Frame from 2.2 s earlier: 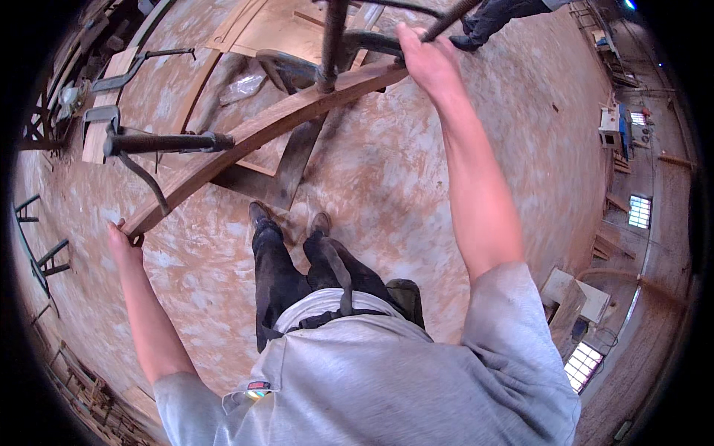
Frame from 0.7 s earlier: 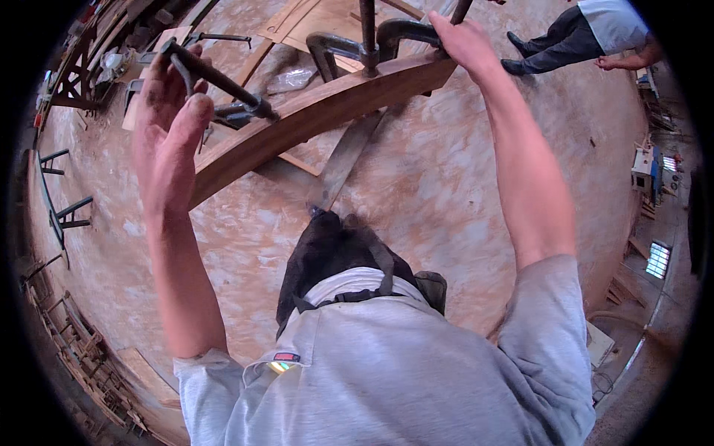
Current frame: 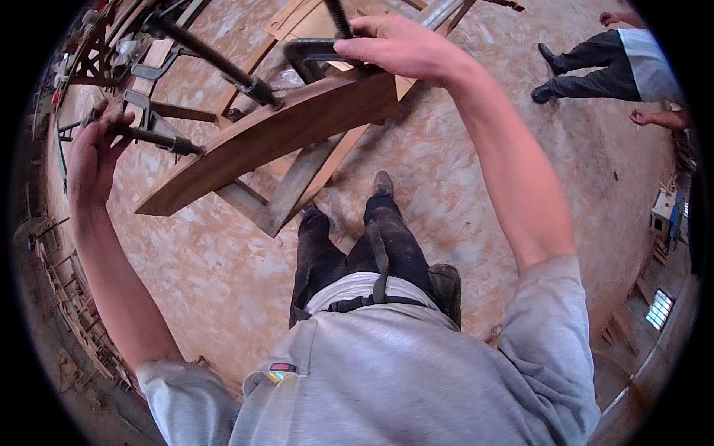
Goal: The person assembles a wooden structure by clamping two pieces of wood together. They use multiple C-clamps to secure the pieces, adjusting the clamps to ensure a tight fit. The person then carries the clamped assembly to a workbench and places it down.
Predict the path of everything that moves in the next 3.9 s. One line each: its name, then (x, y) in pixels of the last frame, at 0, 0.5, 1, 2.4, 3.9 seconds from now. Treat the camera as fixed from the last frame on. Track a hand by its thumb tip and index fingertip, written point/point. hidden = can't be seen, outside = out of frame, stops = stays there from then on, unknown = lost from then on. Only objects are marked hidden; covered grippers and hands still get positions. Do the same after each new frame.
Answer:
curved wooden plank with three C-clamps: (279, 128) (287, 145) (289, 149) (266, 171) (334, 117)
left hand: (100, 122)/(110, 103) (101, 210)/(101, 195) (109, 237)/(111, 223) (195, 316)/(211, 289) (351, 222)/(353, 226)
right hand: (338, 44)/(351, 44) (411, 150)/(402, 163) (405, 151)/(389, 169) (404, 122)/(387, 127) (394, 80)/(396, 86)

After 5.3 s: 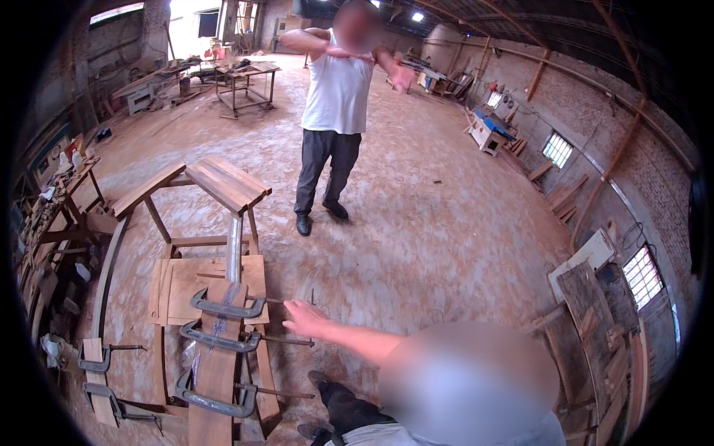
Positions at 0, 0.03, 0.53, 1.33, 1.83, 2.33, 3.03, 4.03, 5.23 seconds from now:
curved wooden plank with three C-clamps: (215, 377) (215, 377) (215, 377) (212, 377) (224, 389) (226, 375) (224, 373) (219, 377) (218, 381)
left hand: outside outside outside outside outside outside outside outside/(173, 445) outside
right hand: (286, 324)/(288, 304) (286, 324)/(288, 304) (290, 355)/(288, 336) (315, 317)/(319, 314) (318, 327)/(317, 332) (317, 318)/(316, 322) (330, 310)/(327, 315) (261, 271)/(248, 282) (274, 279)/(258, 290)

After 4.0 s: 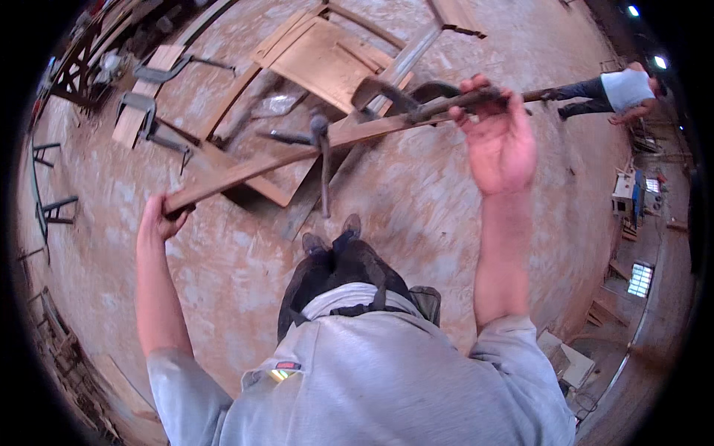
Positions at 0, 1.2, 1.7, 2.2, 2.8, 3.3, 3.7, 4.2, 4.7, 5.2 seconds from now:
curved wooden plank with three C-clamps: (318, 145) (317, 149) (328, 144) (374, 136) (371, 127) (350, 130) (327, 134) (335, 130) (325, 130) (330, 138)
left hand: (172, 196)/(183, 189) (167, 213)/(174, 210) (164, 212)/(172, 211) (152, 209)/(152, 212) (209, 147)/(196, 131) (247, 173)/(226, 147) (231, 175)/(226, 148) (244, 186)/(234, 172) (279, 211)/(269, 183) (212, 234)/(202, 237)
right hand: (516, 96)/(501, 91) (522, 117)/(508, 109) (519, 113)/(503, 106) (464, 37)/(438, 56) (460, 30)/(433, 48) (476, 31)/(465, 23) (486, 30)/(470, 20) (496, 40)/(478, 43) (488, 127)/(486, 129) (447, 167)/(443, 167)

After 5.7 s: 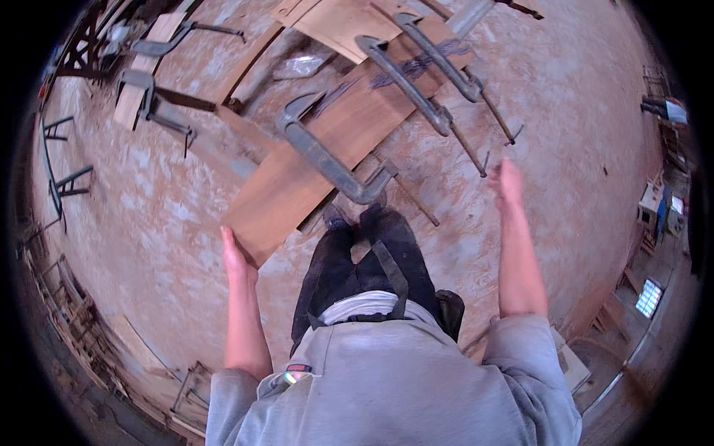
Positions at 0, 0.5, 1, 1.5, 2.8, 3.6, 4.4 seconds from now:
curved wooden plank with three C-clamps: (340, 134) (341, 130) (332, 119) (375, 102) (622, 151) (648, 144) (652, 125)
left hand: (226, 228)/(240, 221) (220, 231)/(232, 227) (213, 233)/(226, 228) (347, 128)/(356, 134) (586, 80)/(578, 83) (627, 78)/(621, 78) (635, 71)/(631, 72)
right hand: (502, 159)/(493, 166) (526, 113)/(525, 114) (503, 93)/(503, 91) (458, 55)/(454, 74) (650, 190)/(645, 187) (659, 185)/(656, 182) (662, 162)/(659, 161)

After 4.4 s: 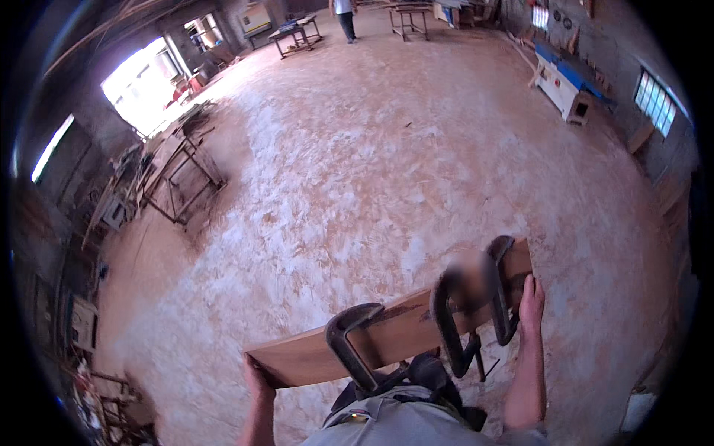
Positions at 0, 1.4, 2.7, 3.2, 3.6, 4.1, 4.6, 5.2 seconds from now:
curved wooden plank with three C-clamps: (396, 329) (346, 105) (302, 56) (296, 42) (285, 39) (276, 40) (269, 40) (268, 37)
left hand: (243, 356)/(258, 349) (270, 170)/(278, 176) (257, 85)/(259, 91) (250, 62)/(255, 61) (246, 58)/(249, 57) (240, 55)/(243, 54) (239, 55)/(242, 54) (241, 49)/(242, 51)
right hand: (530, 278)/(523, 278) (376, 62)/(375, 69) (322, 35)/(319, 39) (308, 29)/(306, 31) (305, 28)/(302, 30) (294, 32)/(294, 34) (286, 31)/(285, 33) (285, 28)/(284, 29)

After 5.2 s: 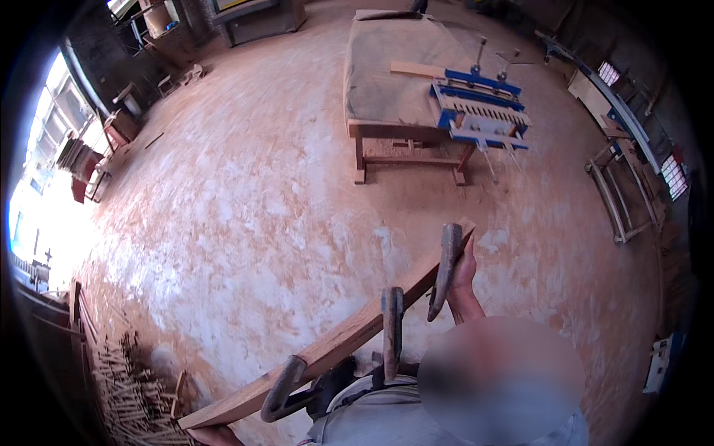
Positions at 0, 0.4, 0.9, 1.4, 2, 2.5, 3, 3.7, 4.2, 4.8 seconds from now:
curved wooden plank with three C-clamps: (346, 337) (284, 181) (282, 86) (308, 55) (351, 48) (364, 50) (362, 48) (364, 46) (363, 45) (364, 54)
left hand: (183, 419)/(186, 403) (144, 235)/(155, 233) (196, 93)/(205, 96) (272, 46)/(275, 49) (345, 29)/(344, 33) (368, 35)/(367, 38) (368, 30)/(365, 33) (367, 29)/(366, 32) (361, 30)/(361, 32) (360, 31)/(360, 32)
right hand: (472, 235)/(449, 229) (413, 136)/(401, 137) (374, 81)/(368, 90) (362, 69)/(356, 76) (367, 75)/(367, 84) (359, 71)/(361, 80) (355, 74)/(357, 78) (358, 68)/(361, 74) (356, 63)/(358, 69) (347, 60)/(352, 70)

